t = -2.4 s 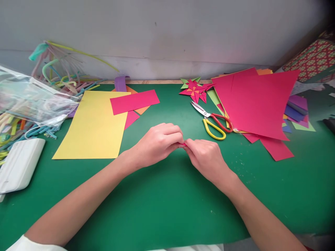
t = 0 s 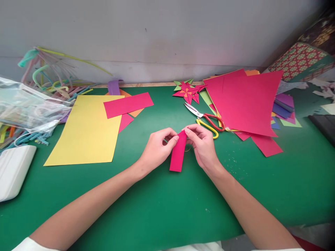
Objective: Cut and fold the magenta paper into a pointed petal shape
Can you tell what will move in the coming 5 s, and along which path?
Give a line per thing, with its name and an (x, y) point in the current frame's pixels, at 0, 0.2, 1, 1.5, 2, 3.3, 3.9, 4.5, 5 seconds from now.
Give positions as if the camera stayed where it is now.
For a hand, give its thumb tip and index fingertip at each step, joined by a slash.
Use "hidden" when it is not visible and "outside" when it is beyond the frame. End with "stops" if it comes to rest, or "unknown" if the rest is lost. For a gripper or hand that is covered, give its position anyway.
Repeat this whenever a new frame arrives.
folded magenta paper strip: (178, 151) (179, 152) (179, 152) (174, 147) (172, 144) (174, 143) (163, 130) (164, 130) (165, 132)
left hand: (179, 137)/(180, 143) (180, 138)/(180, 143) (180, 138)/(176, 145) (176, 134)/(173, 141) (174, 131)/(170, 138) (172, 127)/(166, 136) (161, 119)/(154, 128) stops
right hand: (185, 129)/(185, 131) (186, 128)/(185, 132) (180, 132)/(182, 140) (175, 138)/(174, 141) (170, 142)/(172, 148) (185, 133)/(166, 142) (178, 138)/(162, 147) (167, 150)/(163, 148) (166, 156)/(164, 150)

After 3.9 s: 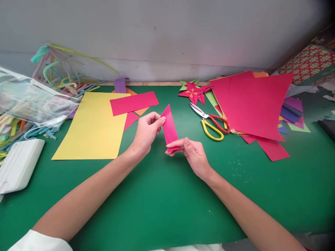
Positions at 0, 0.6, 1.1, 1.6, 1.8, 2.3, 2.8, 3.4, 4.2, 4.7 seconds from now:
left hand: (168, 118)/(160, 127) (168, 118)/(161, 126) (169, 120)/(161, 128) (168, 117)/(162, 125) (168, 117)/(163, 125) (171, 117)/(164, 127) (171, 117)/(164, 128) (170, 118)/(164, 129) (169, 116)/(162, 128) (173, 121)/(166, 131)
right hand: (185, 138)/(168, 146) (173, 149)/(169, 147) (171, 155)/(170, 149) (174, 146)/(170, 141) (174, 143)/(176, 126) (175, 142)/(168, 152) (177, 140)/(173, 156) (178, 141)/(182, 161) (186, 138)/(180, 156) (179, 142)/(179, 162)

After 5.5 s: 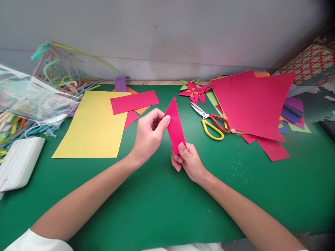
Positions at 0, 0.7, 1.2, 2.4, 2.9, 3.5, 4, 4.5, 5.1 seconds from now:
folded magenta paper strip: (175, 128) (177, 122) (181, 123) (188, 133) (184, 132) (176, 149) (183, 147) (178, 150) (176, 148)
left hand: (172, 117)/(165, 128) (170, 116)/(165, 126) (174, 117)/(171, 118) (179, 130)/(180, 132) (175, 125)/(170, 127) (181, 128)/(178, 131) (184, 134)/(181, 141) (181, 138)/(182, 136) (179, 135)/(180, 135)
right hand: (178, 143)/(177, 159) (183, 136)/(173, 146) (191, 129)/(185, 128) (197, 127)/(195, 124) (194, 130)/(199, 128) (176, 143)/(179, 150) (187, 133)/(185, 137) (188, 131)/(190, 129) (187, 132)/(188, 130)

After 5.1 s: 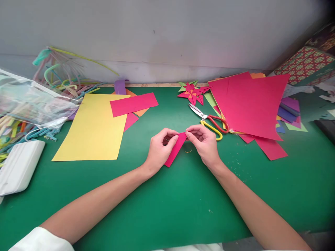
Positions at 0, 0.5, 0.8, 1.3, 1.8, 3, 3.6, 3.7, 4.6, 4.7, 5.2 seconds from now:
folded magenta paper strip: (176, 149) (176, 147) (175, 147) (175, 148) (176, 149) (175, 158) (177, 160) (177, 159) (179, 151) (178, 149) (176, 146)
left hand: (178, 136)/(179, 136) (178, 135)/(178, 135) (178, 135)/(178, 135) (178, 136)/(179, 136) (179, 137)/(179, 137) (182, 141)/(178, 145) (182, 141)/(178, 147) (182, 140)/(178, 147) (177, 132)/(175, 139) (176, 130)/(173, 138) (174, 126)/(170, 134)
right hand: (186, 132)/(187, 131) (186, 132)/(184, 131) (185, 132)/(185, 134) (185, 133)/(186, 134) (186, 132)/(186, 134) (183, 136)/(184, 139) (181, 137)/(182, 140) (181, 137)/(182, 140) (178, 139)/(179, 145) (180, 138)/(182, 139) (181, 140)/(167, 141)

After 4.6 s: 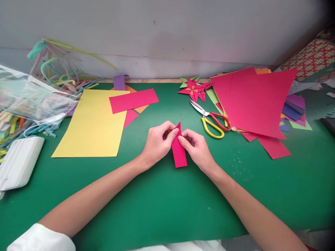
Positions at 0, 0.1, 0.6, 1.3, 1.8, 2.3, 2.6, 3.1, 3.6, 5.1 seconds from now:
folded magenta paper strip: (179, 149) (179, 147) (177, 143) (171, 133) (166, 130) (179, 149) (183, 152) (176, 141) (169, 132) (169, 132)
left hand: (177, 129)/(175, 136) (177, 127)/(174, 135) (174, 123)/(171, 132) (166, 116)/(163, 123) (162, 113)/(159, 120) (176, 128)/(173, 136) (179, 130)/(174, 138) (172, 124)/(169, 132) (164, 116)/(160, 123) (165, 114)/(160, 122)
right hand: (178, 137)/(179, 142) (181, 135)/(183, 137) (181, 137)/(167, 138) (183, 134)/(171, 147) (183, 137)/(170, 150) (185, 135)/(167, 142) (186, 132)/(170, 146) (184, 135)/(170, 149) (183, 138)/(168, 150) (175, 152)/(169, 154)

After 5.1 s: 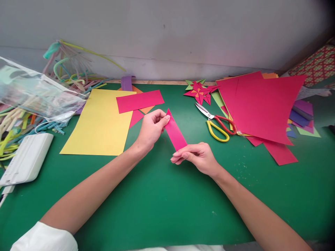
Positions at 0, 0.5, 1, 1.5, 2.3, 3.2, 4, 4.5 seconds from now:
folded magenta paper strip: (175, 134) (175, 134) (175, 133) (176, 134) (176, 133) (187, 120) (171, 135) (172, 134)
left hand: (172, 116)/(167, 124) (173, 117)/(167, 124) (172, 116)/(167, 123) (172, 116)/(167, 122) (171, 115)/(166, 122) (191, 141)/(185, 149) (172, 116)/(167, 124) (169, 113)/(165, 122)
right hand: (181, 154)/(175, 156) (182, 155)/(175, 156) (184, 153)/(176, 157) (186, 148)/(188, 164) (188, 147)/(190, 162) (195, 139)/(194, 152) (180, 152)/(182, 165) (182, 150)/(183, 163)

